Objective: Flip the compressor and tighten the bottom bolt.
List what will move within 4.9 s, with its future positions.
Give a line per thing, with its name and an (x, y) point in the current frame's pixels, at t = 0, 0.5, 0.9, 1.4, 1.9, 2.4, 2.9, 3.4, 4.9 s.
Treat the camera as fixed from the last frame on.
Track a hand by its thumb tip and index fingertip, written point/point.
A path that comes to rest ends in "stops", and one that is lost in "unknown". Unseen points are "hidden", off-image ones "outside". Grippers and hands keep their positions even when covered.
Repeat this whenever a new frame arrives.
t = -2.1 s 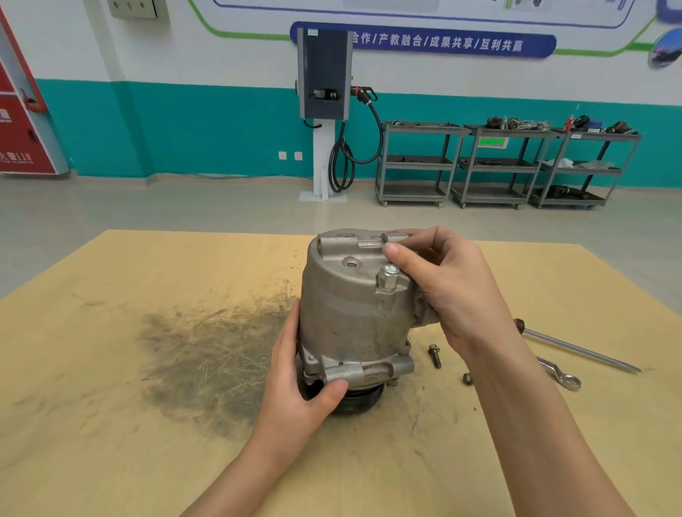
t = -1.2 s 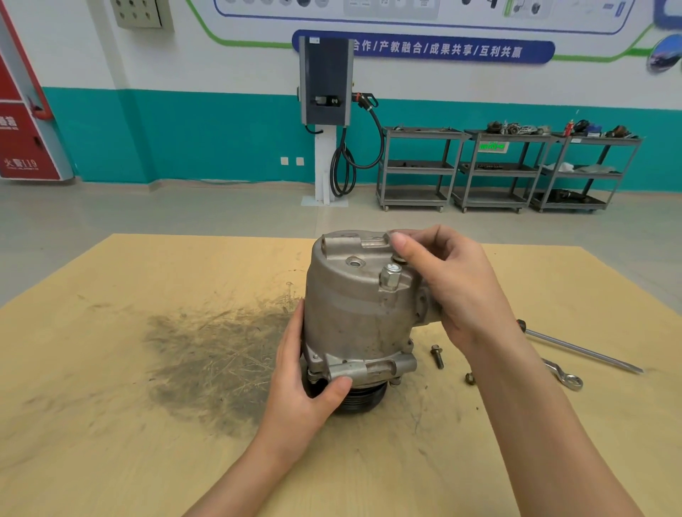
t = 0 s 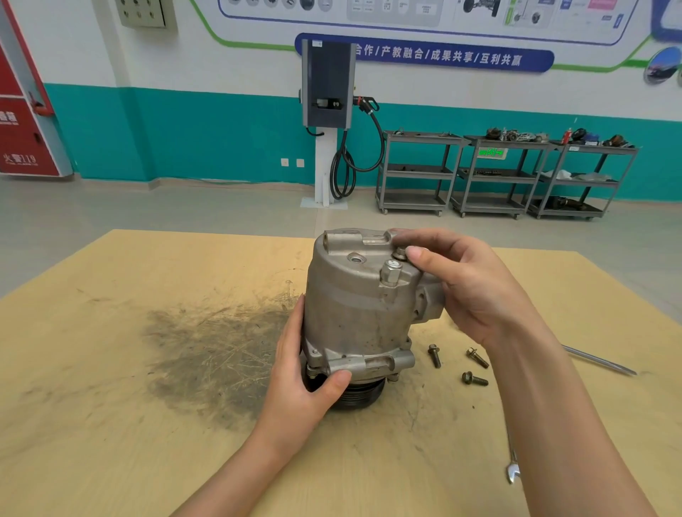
right hand: (404, 254)/(394, 242) (385, 248)/(397, 247) (403, 252)/(389, 246) (386, 245)/(393, 244) (403, 249)/(398, 243) (384, 244)/(400, 245) (395, 252)/(394, 247) (400, 248)/(397, 240) (387, 244)/(402, 243)

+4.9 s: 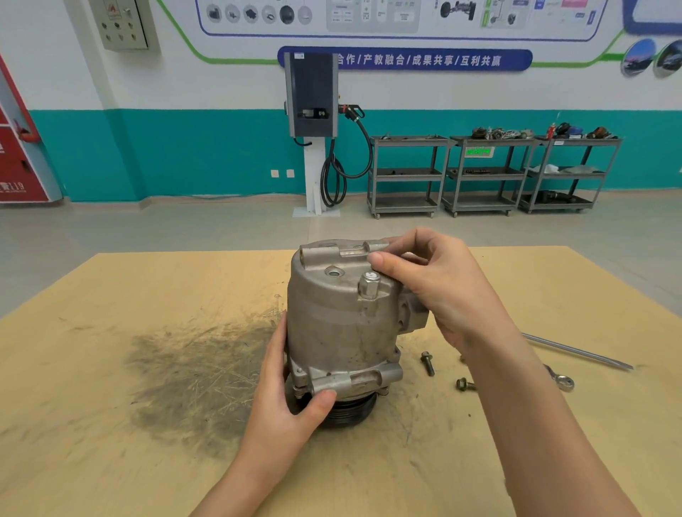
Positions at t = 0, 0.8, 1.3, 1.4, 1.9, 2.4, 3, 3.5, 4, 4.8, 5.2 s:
silver open-end wrench: (509, 483) (509, 483) (509, 483) (509, 483) (509, 483) (513, 452) (518, 450) (553, 310) (458, 222) (451, 236) (446, 237)
right hand: (365, 255)/(380, 253) (372, 259)/(379, 257) (372, 259)/(374, 255) (369, 257)/(376, 256) (488, 261)/(486, 273) (500, 397)/(504, 402) (501, 397)/(498, 371) (532, 313)/(522, 292) (470, 215)/(438, 235) (457, 217)/(414, 248) (446, 226)/(433, 241)

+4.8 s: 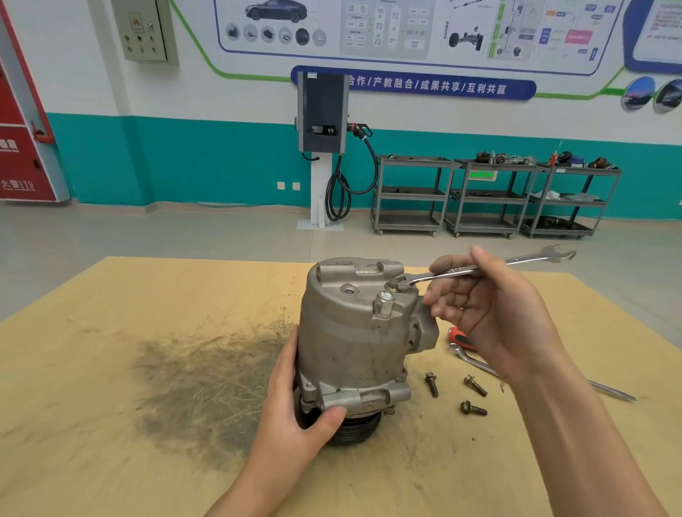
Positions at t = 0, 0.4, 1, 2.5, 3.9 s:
silver open-end wrench: (482, 269) (476, 268) (472, 280) (495, 281) (477, 314)
right hand: (470, 243)/(429, 271) (460, 251)/(447, 265) (464, 251)/(456, 268) (480, 255)/(453, 274) (486, 276)/(445, 291)

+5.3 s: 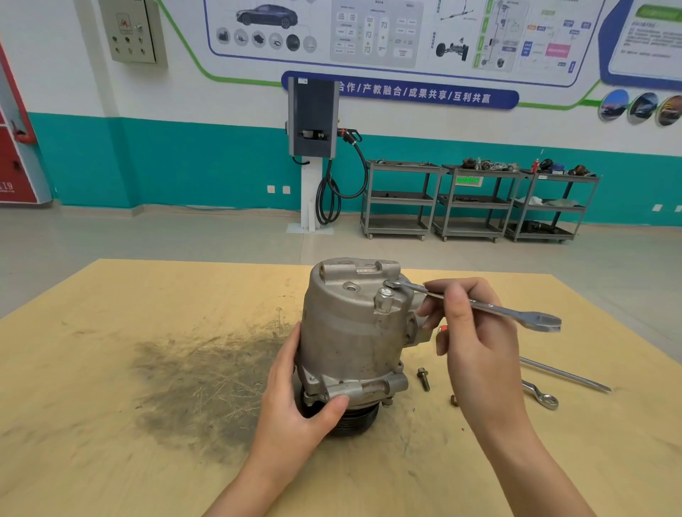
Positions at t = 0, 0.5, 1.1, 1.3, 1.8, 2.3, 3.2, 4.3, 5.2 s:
silver open-end wrench: (467, 303) (453, 310) (468, 305) (452, 316) (447, 307) (459, 310) (445, 320) (447, 323) (455, 326)
right hand: (448, 283)/(424, 294) (430, 293)/(415, 298) (447, 289)/(420, 293) (425, 295)/(409, 300) (424, 291)/(411, 300) (437, 293)/(418, 299) (425, 304)/(407, 303) (426, 307)/(406, 304) (437, 308)/(414, 307)

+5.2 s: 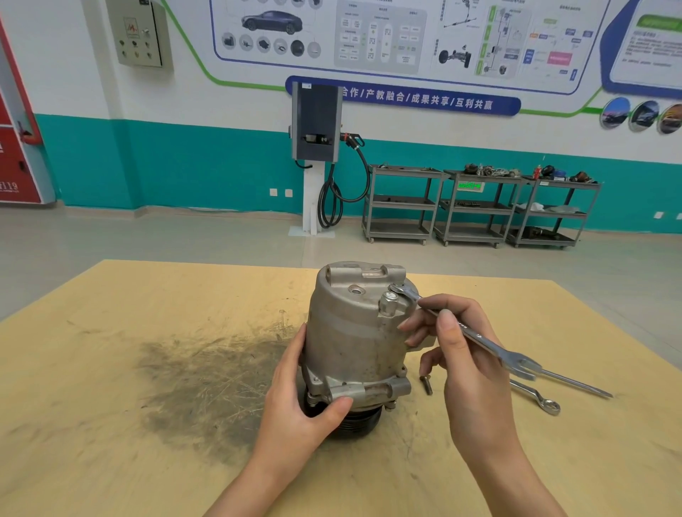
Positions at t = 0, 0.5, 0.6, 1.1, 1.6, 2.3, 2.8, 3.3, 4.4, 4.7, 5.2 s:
silver open-end wrench: (461, 328) (453, 334) (453, 333) (454, 333) (459, 329) (522, 316) (465, 467) (448, 451) stops
short hex flange bolt: hidden hidden hidden hidden hidden (467, 406) (467, 406) hidden hidden (440, 271) (408, 277)
left hand: (350, 399)/(309, 324) (352, 399)/(310, 324) (351, 399)/(310, 326) (352, 400)/(311, 324) (352, 399)/(311, 324) (355, 401)/(311, 323) (361, 423)/(306, 329) (386, 435)/(298, 347) (355, 406)/(313, 343) (351, 404)/(311, 345) (353, 406)/(309, 339)
right hand: (442, 312)/(419, 311) (430, 315)/(411, 310) (431, 316)/(411, 310) (428, 314)/(411, 310) (435, 312)/(416, 310) (500, 300)/(473, 297) (474, 474)/(438, 472) (452, 340)/(433, 305) (448, 368)/(450, 369) (448, 265)/(436, 256) (414, 269)/(401, 262)

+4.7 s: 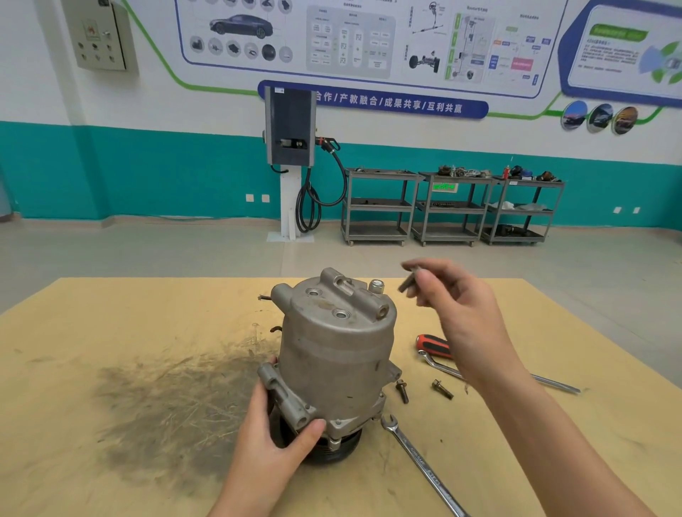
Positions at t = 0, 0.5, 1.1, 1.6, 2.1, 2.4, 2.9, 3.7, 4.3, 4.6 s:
short hex flange bolt: (408, 281) (377, 288) hidden hidden hidden hidden hidden hidden hidden hidden
right hand: (415, 275)/(402, 267) (381, 280)/(368, 274) (369, 280)/(372, 286) (371, 290)/(363, 289) (373, 291)/(370, 292) (373, 298)/(373, 301) (371, 294)/(374, 297) (370, 294)/(374, 296) (375, 299)/(365, 294) (381, 291)/(375, 295)

